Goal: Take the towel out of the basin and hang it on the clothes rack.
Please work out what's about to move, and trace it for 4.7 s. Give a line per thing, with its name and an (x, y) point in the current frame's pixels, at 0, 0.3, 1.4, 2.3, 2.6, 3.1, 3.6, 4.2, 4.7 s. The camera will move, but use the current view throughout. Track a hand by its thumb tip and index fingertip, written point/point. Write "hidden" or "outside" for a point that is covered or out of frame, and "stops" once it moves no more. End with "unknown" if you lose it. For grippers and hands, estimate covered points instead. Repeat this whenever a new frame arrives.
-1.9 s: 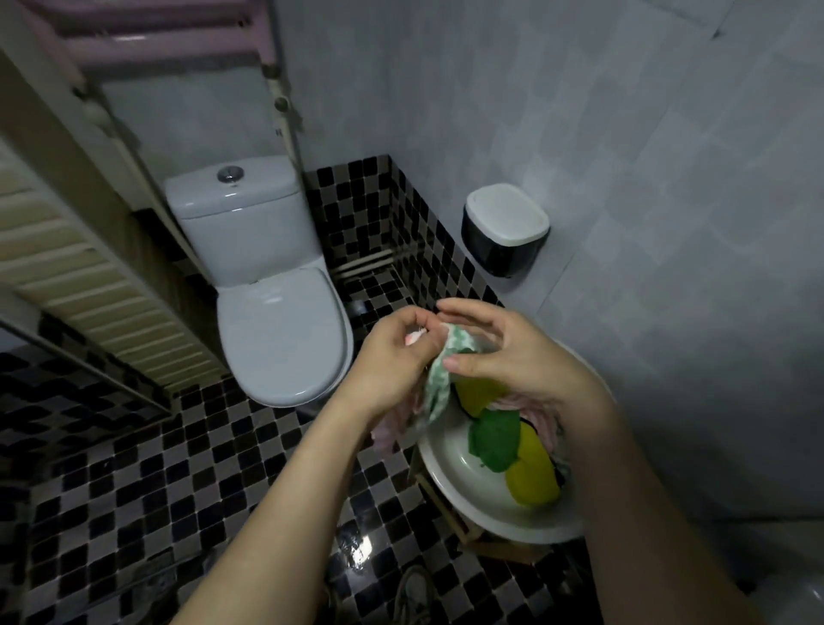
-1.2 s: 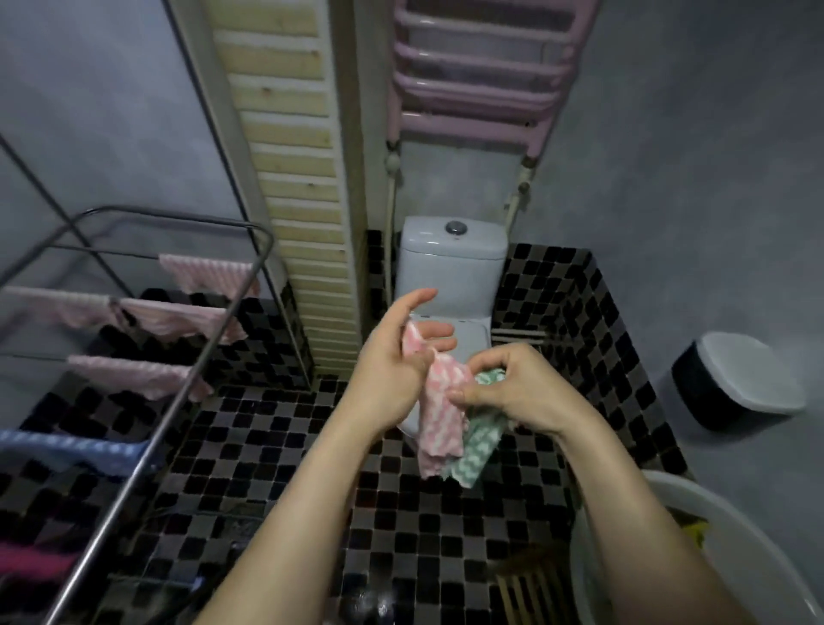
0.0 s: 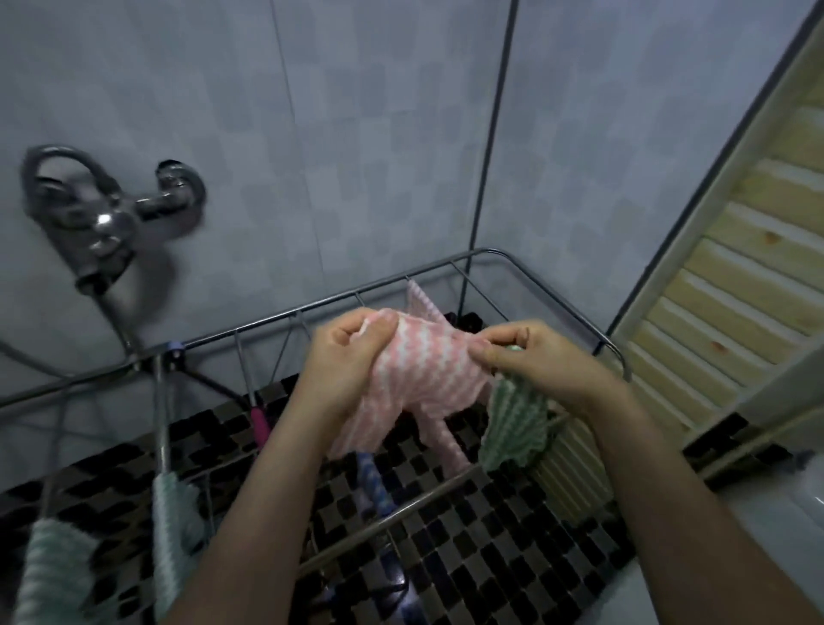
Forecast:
pink and white striped cloth: (412, 374) (356, 346) (316, 357) (307, 352) (309, 339) (311, 344) (307, 339) stops
green and white striped cloth: (515, 420) (459, 357) (364, 358) (358, 378) (355, 385) (349, 366) (375, 321) (386, 301) (381, 331)
left hand: (394, 315)/(408, 325) (345, 330)/(333, 315) (285, 356)/(284, 322) (293, 353)/(284, 316) (308, 336)/(300, 319) (321, 336)/(311, 315) (350, 318)/(357, 332) (351, 284)/(363, 289) (335, 312)/(345, 319)
right hand: (464, 346)/(461, 364) (413, 280)/(420, 305) (329, 295)/(343, 305) (305, 341)/(328, 352) (306, 350)/(327, 359) (340, 340)/(337, 333) (387, 248)/(386, 263) (428, 270)/(424, 270) (408, 296)/(413, 284)

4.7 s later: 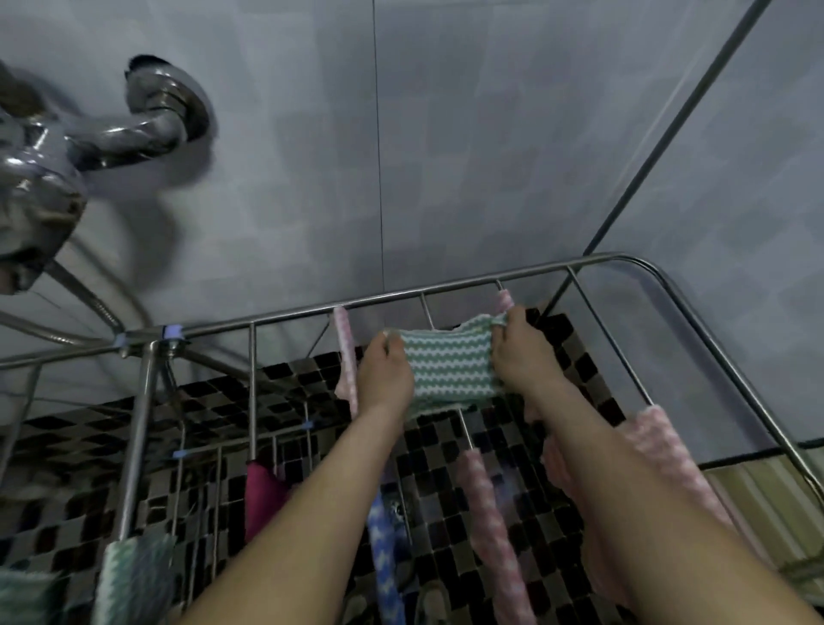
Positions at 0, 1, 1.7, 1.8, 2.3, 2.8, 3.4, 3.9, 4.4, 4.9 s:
green and white striped cloth: (449, 365) (424, 357) (443, 361) (442, 360) (441, 360) (440, 349) (430, 368) (430, 368) (430, 368) hidden
left hand: (390, 333)/(403, 339) (412, 364)/(394, 328) (436, 329)/(431, 322) (435, 336)/(433, 334) (453, 342)/(423, 294) (453, 366)/(429, 321) (367, 407)/(373, 387) (403, 475)/(427, 478) outside unknown
right hand: (500, 323)/(509, 301) (442, 386)/(467, 394) (447, 392)/(473, 405) (450, 393)/(478, 409) (445, 395)/(466, 403) (451, 401)/(469, 407) (492, 421)/(477, 415) (528, 584)/(500, 579) unknown

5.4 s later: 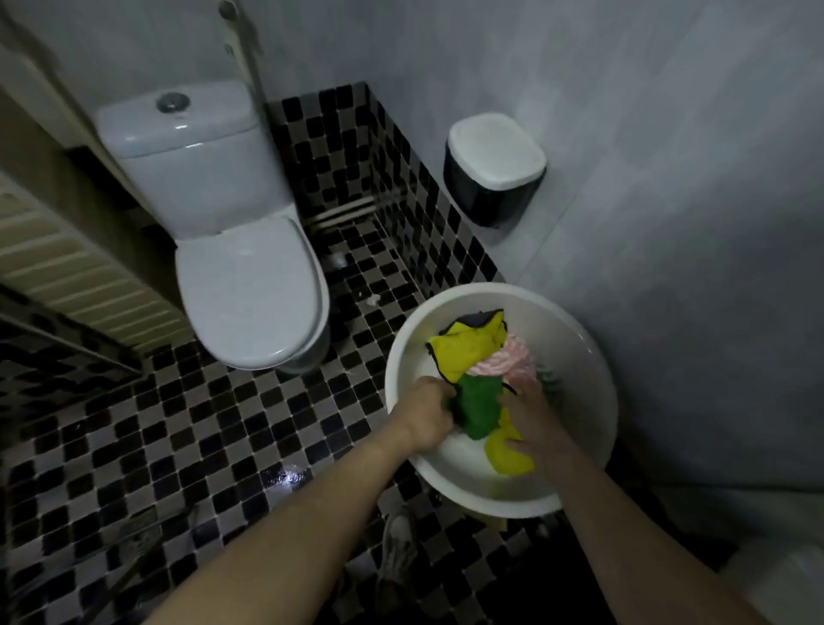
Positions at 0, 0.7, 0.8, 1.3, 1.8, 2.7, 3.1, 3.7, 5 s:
solid green towel: (476, 405) (475, 393) (474, 397) (478, 403) (492, 390) (481, 382) (478, 349) (138, 334) outside
yellow towel with black backing: (507, 446) (519, 430) (514, 417) (524, 417) (506, 429) (512, 411) (560, 365) (302, 380) outside
left hand: (445, 412)/(454, 397) (456, 366)/(468, 358) (455, 368)/(473, 359) (458, 404)/(446, 392) (484, 373)/(486, 392) (507, 317)/(468, 350) (454, 265)/(429, 279) outside outside
right hand: (497, 394)/(505, 376) (514, 403)/(542, 416) (519, 391)/(536, 398) (539, 375)/(542, 376) (479, 408)/(485, 391) (500, 322)/(498, 350) (497, 280)/(490, 288) (217, 307)/(247, 311) outside

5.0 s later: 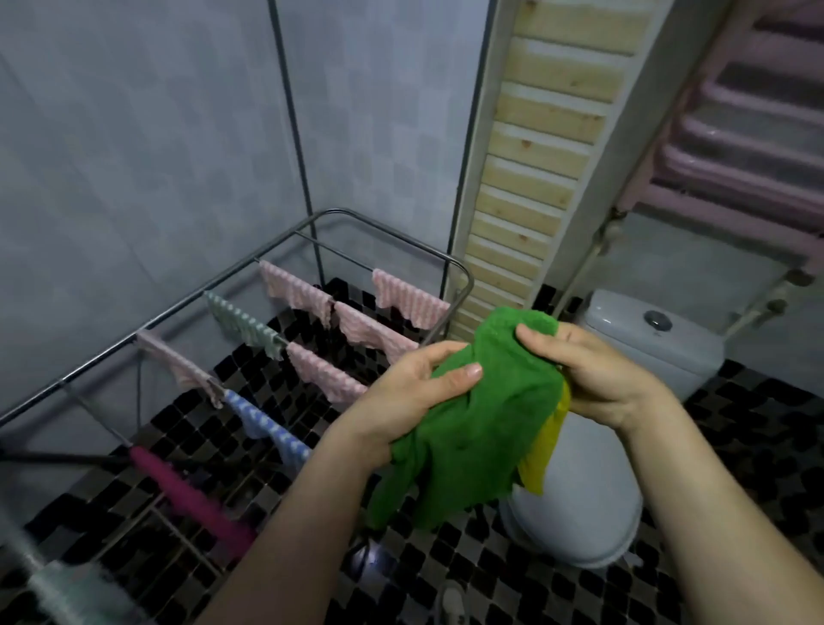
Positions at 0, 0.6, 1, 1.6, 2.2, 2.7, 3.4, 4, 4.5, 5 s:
solid green towel: (476, 419) (312, 253) (107, 353) outside outside outside outside (14, 544) (4, 553) (32, 558)
yellow towel with black backing: (545, 442) (397, 294) (213, 300) outside (86, 475) (90, 477) (64, 455) (146, 502) (146, 531) (147, 563)
left hand: (481, 370)/(491, 359) (292, 205)/(309, 204) outside outside outside outside outside outside outside (31, 614)/outside
right hand: (514, 334)/(486, 346) (335, 229)/(310, 211) (99, 213)/(70, 205) outside outside (20, 440)/(31, 436) (42, 408)/(11, 409) (115, 492)/(100, 478) (57, 520)/(103, 501) (127, 537)/(137, 531)

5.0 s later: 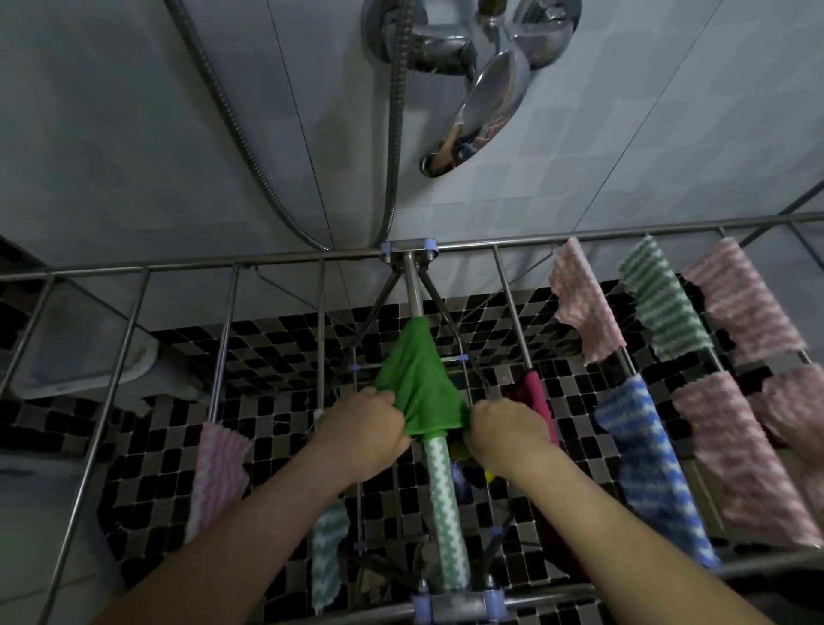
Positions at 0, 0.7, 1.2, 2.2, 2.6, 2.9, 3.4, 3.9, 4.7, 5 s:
solid green towel: (421, 380) (420, 387) (415, 369) (414, 318) (416, 313) (415, 315) (413, 316) (414, 310) (418, 330) (418, 330)
yellow towel with black backing: (479, 461) (452, 363) (490, 353) (460, 342) (484, 394) (479, 383) (484, 409) (483, 388) (441, 258) (335, 301)
left hand: (409, 426)/(387, 429) (403, 324)/(411, 319) (414, 315)/(392, 328) (407, 352)/(411, 333) (409, 351)/(412, 330) (401, 348)/(408, 334) (416, 363)/(415, 351) (431, 351)/(429, 331) (369, 6)/(401, 14) outside/(201, 106)
right hand: (481, 428)/(482, 424) (443, 349)/(427, 339) (460, 315)/(458, 310) (429, 316)/(431, 308) (428, 355)/(430, 353) (445, 346)/(438, 348) (434, 360)/(430, 359) (465, 330)/(456, 321) (537, 239)/(541, 214) (395, 135)/(395, 142)

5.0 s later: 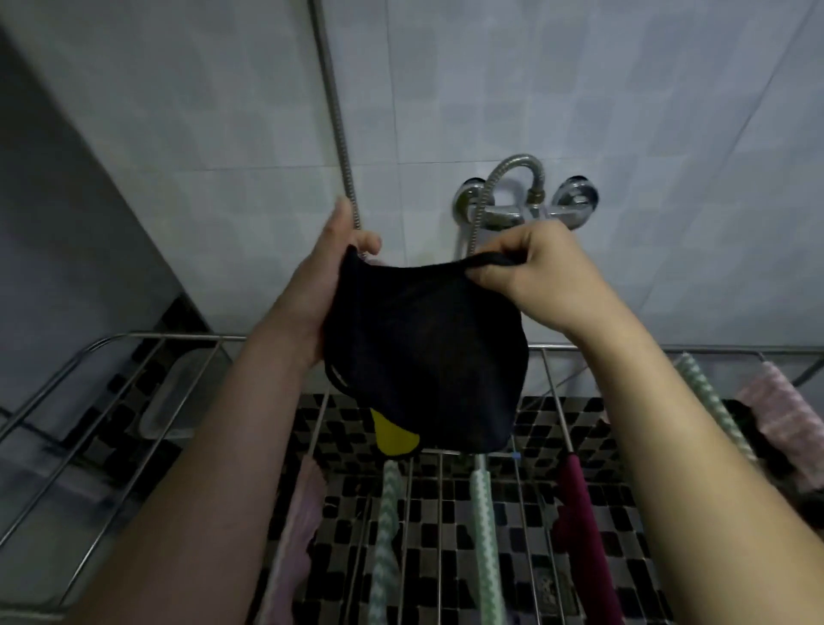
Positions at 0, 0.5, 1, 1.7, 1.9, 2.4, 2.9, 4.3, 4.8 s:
yellow towel with black backing: (427, 354) (280, 299) (204, 327) (270, 385) (262, 394) (251, 388) (238, 397) (248, 404) (241, 410)
left hand: (377, 219)/(384, 257) (165, 278)/(176, 273) (113, 294)/(119, 302) (200, 450)/(226, 446) (212, 442)/(227, 432) (237, 436)/(246, 416) (228, 466)/(239, 469) (228, 487)/(244, 440) (231, 487)/(237, 426)
right hand: (469, 271)/(468, 274) (322, 205)/(319, 219) (266, 254)/(277, 264) (284, 449)/(281, 450) (263, 453)/(277, 453) (260, 423)/(264, 444) (272, 385)/(277, 402) (279, 335)/(282, 356) (242, 405)/(248, 418)

